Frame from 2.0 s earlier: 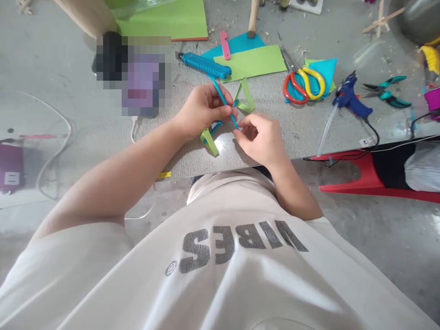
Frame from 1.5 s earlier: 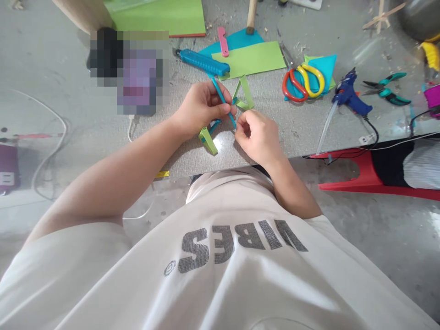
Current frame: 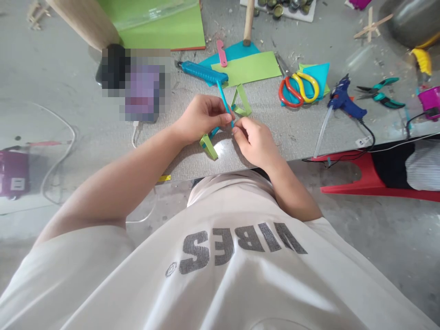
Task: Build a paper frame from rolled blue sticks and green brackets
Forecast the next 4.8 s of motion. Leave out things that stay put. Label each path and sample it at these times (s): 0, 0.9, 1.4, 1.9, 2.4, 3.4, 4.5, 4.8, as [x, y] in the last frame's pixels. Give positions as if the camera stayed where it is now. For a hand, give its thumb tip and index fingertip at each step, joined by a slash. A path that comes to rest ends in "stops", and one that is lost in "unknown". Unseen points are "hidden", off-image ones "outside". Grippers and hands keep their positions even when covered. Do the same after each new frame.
rolled blue paper stick: [227, 108] [251, 155] [240, 121] [234, 129] [235, 130] [233, 135] stops
blue stick frame with green triangle brackets: [218, 129] [222, 122] [224, 124] [224, 124] [226, 126] [224, 129] [222, 129] [219, 131]
left hand: [241, 123]/[229, 119] [228, 121]/[228, 118] [225, 119]/[225, 120] [223, 118]/[229, 119] [224, 118]/[234, 116] [226, 123]/[236, 122] [231, 130]/[241, 125] [220, 118]/[236, 119]
right hand: [229, 130]/[232, 134] [251, 169]/[238, 171] [230, 137]/[223, 143] [228, 143]/[224, 150] [231, 144]/[224, 150] [227, 148]/[223, 150] [230, 145]/[223, 142] [231, 145]/[223, 143]

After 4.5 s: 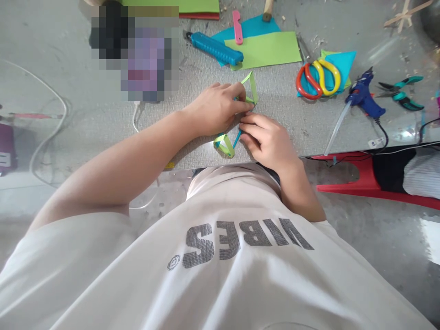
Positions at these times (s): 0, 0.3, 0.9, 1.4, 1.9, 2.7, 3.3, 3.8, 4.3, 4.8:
rolled blue paper stick: [241, 129] [243, 127] [242, 127] [243, 127] [244, 127] [243, 127] [242, 127] [242, 129] [246, 126] [242, 118]
left hand: [240, 120]/[251, 114] [230, 105]/[247, 107] [235, 120]/[238, 123] [229, 114]/[234, 95] [225, 115]/[229, 96] [229, 114]/[232, 97] [231, 111]/[231, 112] [242, 121]/[245, 125] [242, 123]/[255, 119] [237, 121]/[241, 114]
right hand: [239, 136]/[231, 131] [240, 136]/[231, 133] [239, 138]/[233, 134] [223, 168]/[232, 135] [227, 160]/[233, 133] [228, 158]/[232, 132] [229, 158]/[230, 131] [229, 156]/[232, 131] [229, 156]/[234, 129] [235, 149]/[243, 145]

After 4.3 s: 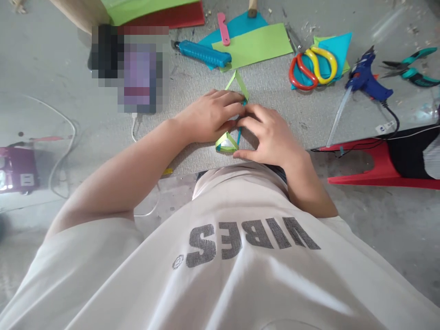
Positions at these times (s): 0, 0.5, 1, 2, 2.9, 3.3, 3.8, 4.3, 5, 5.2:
rolled blue paper stick: [241, 125] [237, 118] [238, 116] [237, 111] [236, 107] [257, 116] [254, 121] [264, 121] [263, 117] [264, 116]
blue stick frame with green triangle brackets: [228, 115] [226, 110] [224, 108] [224, 105] [221, 107] [218, 106] [256, 104] stops
left hand: [238, 123]/[250, 116] [233, 121]/[236, 113] [232, 118]/[234, 108] [233, 113]/[231, 103] [231, 120]/[231, 95] [206, 92]/[219, 90] [233, 166]/[237, 180] [255, 166]/[266, 161] [254, 157]/[270, 144] [255, 156]/[268, 147]
right hand: [228, 157]/[230, 129] [233, 149]/[241, 144] [241, 142]/[242, 142] [251, 139]/[242, 138] [255, 127]/[243, 135] [277, 144]/[260, 150] [276, 145]/[258, 152] [276, 140]/[256, 137] [260, 129]/[274, 126] [260, 129]/[271, 129]

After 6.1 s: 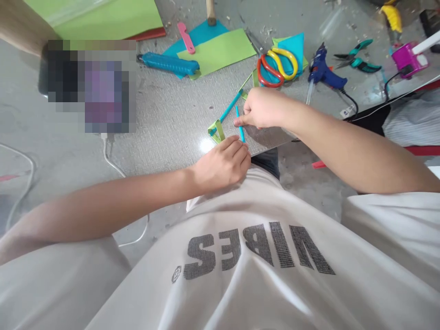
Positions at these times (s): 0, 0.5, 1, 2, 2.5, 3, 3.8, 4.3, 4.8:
rolled blue paper stick: [241, 127] [240, 126] [237, 128] [248, 159] [256, 117] [246, 112] [243, 115] [244, 122] [240, 128]
blue stick frame with green triangle brackets: [229, 108] [229, 108] [229, 108] [229, 108] [229, 108] [230, 105] [232, 108] [232, 107] [237, 117]
left hand: [244, 156]/[244, 156] [243, 156]/[242, 157] [247, 162]/[241, 164] [226, 189]/[229, 203] [217, 132]/[197, 128] [217, 114]/[223, 112] [224, 123]/[229, 117] [225, 123]/[228, 119] [232, 120]/[238, 122]
right hand: [229, 125]/[249, 126] [229, 116]/[244, 120] [229, 98]/[249, 110] [247, 156]/[239, 165] [254, 117]/[247, 116] [255, 105]/[245, 108] [243, 116]/[232, 119] [250, 118]/[240, 120] [246, 123]/[241, 130]

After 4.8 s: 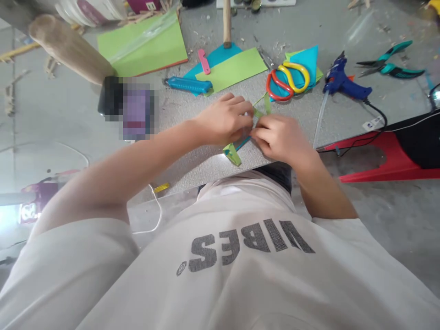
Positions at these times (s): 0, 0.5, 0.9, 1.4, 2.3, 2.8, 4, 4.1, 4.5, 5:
rolled blue paper stick: [247, 139] [235, 139] hidden hidden hidden hidden hidden hidden hidden [240, 140]
blue stick frame with green triangle brackets: [243, 130] [234, 127] [234, 124] [228, 123] [223, 126] [228, 127] [236, 127] [234, 127] [234, 128] [225, 126]
blue hot glue gun: [339, 79] [339, 79] [339, 79] [339, 79] [340, 80] [288, 159] [270, 164] [270, 165] [272, 169] [323, 148]
left hand: [239, 131]/[246, 133] [236, 128]/[238, 127] [242, 147]/[248, 139] [238, 136]/[242, 140] [239, 133]/[245, 138] [234, 137]/[241, 146] [233, 140]/[235, 150] [232, 140]/[236, 148] [233, 141]/[239, 147] [236, 137]/[244, 140]
right hand: [253, 135]/[249, 141] [259, 133]/[252, 134] [259, 138]/[253, 137] [249, 148]/[246, 149] [338, 100]/[332, 91] [281, 167]/[274, 180] [254, 174]/[266, 185] [253, 175]/[267, 186] [255, 179]/[264, 187] [310, 160]/[305, 158]

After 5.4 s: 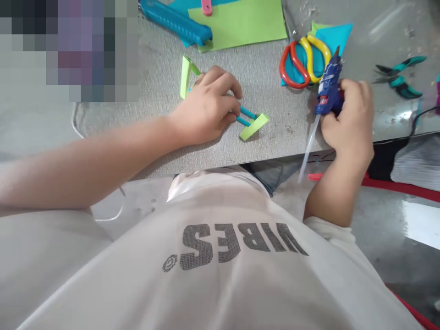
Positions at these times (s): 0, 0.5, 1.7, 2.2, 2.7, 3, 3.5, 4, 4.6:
rolled blue paper stick: [241, 120] [238, 120] hidden [210, 115] hidden hidden hidden hidden [212, 107]
blue stick frame with green triangle brackets: [225, 101] [223, 101] [220, 86] [223, 85] [220, 84] [219, 86] [218, 85] [220, 82] [219, 80]
blue hot glue gun: [331, 87] [352, 98] [374, 90] stops
left hand: [233, 111]/[237, 118] [230, 112]/[234, 119] [219, 115]/[215, 117] [222, 105]/[207, 110] [212, 106]/[211, 107] [212, 110]/[208, 110] [209, 112]/[207, 108] [217, 107]/[217, 107] [215, 124]/[222, 124]
right hand: [323, 113]/[326, 91] [338, 120]/[349, 105] [230, 128]/[227, 123] [233, 124]/[223, 116] [228, 126]/[222, 122] [224, 127]/[223, 122] [228, 127]/[223, 123] [228, 125]/[229, 123] [240, 124]/[236, 121]

